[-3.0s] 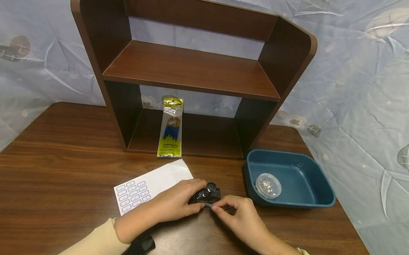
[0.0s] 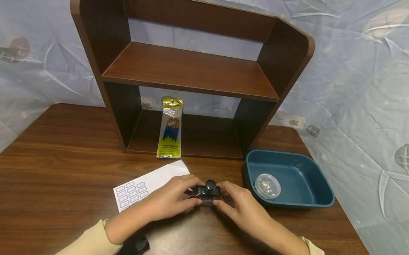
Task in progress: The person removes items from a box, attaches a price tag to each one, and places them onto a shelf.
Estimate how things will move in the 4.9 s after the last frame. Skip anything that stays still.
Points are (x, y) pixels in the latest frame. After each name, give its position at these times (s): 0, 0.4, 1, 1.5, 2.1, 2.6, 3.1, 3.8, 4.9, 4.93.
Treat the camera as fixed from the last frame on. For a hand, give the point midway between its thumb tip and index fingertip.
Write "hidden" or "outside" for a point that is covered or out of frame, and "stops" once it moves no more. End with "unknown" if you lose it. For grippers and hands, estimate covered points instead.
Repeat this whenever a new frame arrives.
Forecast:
black glass ink bottle: (208, 193) (208, 178) (210, 155) (210, 140) (210, 130) stops
small price sticker: (207, 202) (207, 187) (209, 163) (210, 147) (210, 137) (209, 134) stops
left hand: (204, 194) (203, 180) (204, 156) (205, 140) (204, 130) stops
right hand: (212, 195) (213, 181) (215, 158) (216, 143) (216, 133) stops

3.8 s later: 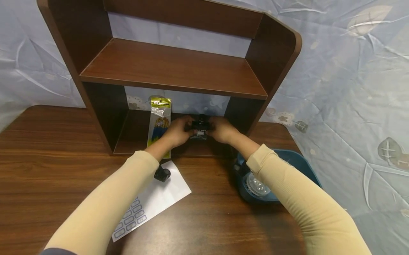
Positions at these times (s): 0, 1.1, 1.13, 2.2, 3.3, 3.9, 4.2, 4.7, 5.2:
left hand: (195, 127) (194, 128) (194, 128) (190, 141) (232, 164) (239, 171) stops
right hand: (206, 129) (206, 129) (206, 129) (226, 146) (256, 170) (261, 179) (258, 182) stops

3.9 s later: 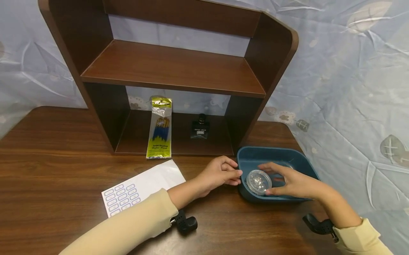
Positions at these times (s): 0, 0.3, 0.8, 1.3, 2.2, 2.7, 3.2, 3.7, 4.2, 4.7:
clear round jar of metal pins: (258, 183) (258, 183) (258, 183) (258, 182) (259, 175) (258, 170) (244, 172) (226, 179) (211, 190) (201, 199)
left hand: (239, 170) (239, 170) (240, 171) (240, 171) (240, 172) (239, 172) (228, 167) (203, 163) (181, 163) (165, 164)
right hand: (260, 178) (258, 181) (257, 182) (257, 181) (261, 173) (259, 169) (245, 172) (227, 178) (212, 190) (201, 199)

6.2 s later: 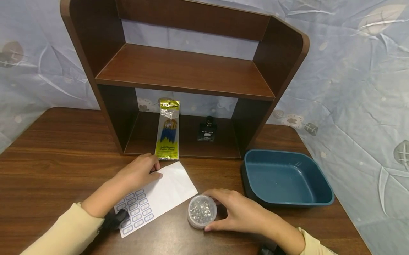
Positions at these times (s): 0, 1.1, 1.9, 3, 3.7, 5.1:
white sheet of blue-bordered labels: (157, 196) (156, 200) (162, 198) (183, 186) (192, 181) (189, 178)
left hand: (160, 174) (158, 174) (166, 165) (189, 155) (191, 154) (181, 162)
right hand: (202, 210) (201, 210) (202, 208) (211, 168) (216, 162) (232, 149)

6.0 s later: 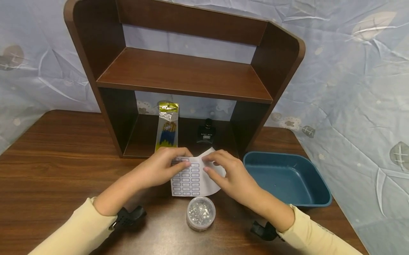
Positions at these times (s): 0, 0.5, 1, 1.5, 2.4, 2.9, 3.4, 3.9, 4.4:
white sheet of blue-bordered labels: (197, 177) (195, 176) (192, 178) (192, 179) (192, 178) (191, 180) (185, 182) (172, 189) (160, 198)
small price sticker: (195, 165) (196, 165) (195, 165) (195, 167) (194, 167) (193, 169) (198, 170) (203, 171) (204, 174)
left hand: (190, 164) (191, 164) (191, 164) (192, 165) (191, 165) (189, 165) (176, 167) (158, 175) (144, 183)
right hand: (203, 166) (199, 167) (198, 168) (200, 169) (197, 172) (198, 173) (202, 172) (208, 174) (209, 177)

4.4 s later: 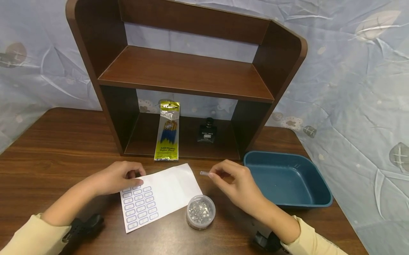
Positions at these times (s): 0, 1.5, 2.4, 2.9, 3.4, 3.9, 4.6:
white sheet of blue-bordered labels: (160, 196) (154, 185) stops
small price sticker: (204, 173) (209, 194) (209, 202) (210, 215) (208, 225) (207, 231) (202, 230)
left hand: (145, 181) (170, 186) (199, 208) stops
right hand: (209, 176) (213, 195) (214, 204) (215, 216) (214, 227) (212, 234) (208, 235)

